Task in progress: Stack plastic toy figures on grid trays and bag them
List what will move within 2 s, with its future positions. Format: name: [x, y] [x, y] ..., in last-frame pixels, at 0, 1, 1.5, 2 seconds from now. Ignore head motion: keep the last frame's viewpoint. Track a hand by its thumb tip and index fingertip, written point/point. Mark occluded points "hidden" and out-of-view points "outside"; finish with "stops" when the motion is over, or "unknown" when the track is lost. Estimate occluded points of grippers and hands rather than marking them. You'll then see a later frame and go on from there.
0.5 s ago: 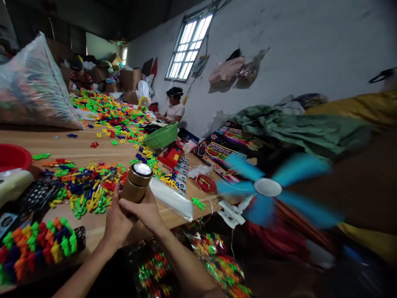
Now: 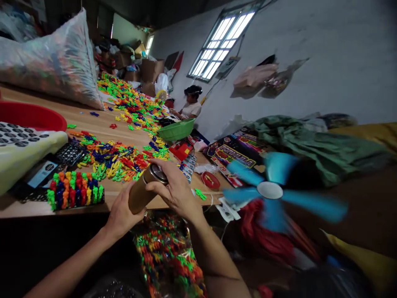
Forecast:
gold thermos bottle: [140, 195] [128, 219] [126, 245] [130, 244]
gold thermos lid: [155, 175] [168, 206] [163, 194] [162, 196]
left hand: [141, 205]/[134, 182] [122, 239]/[122, 206] [124, 254]/[119, 212] [119, 235]/[117, 203]
right hand: [147, 185]/[149, 162] [164, 238]/[159, 199] [171, 189]/[164, 189] [159, 197]/[166, 191]

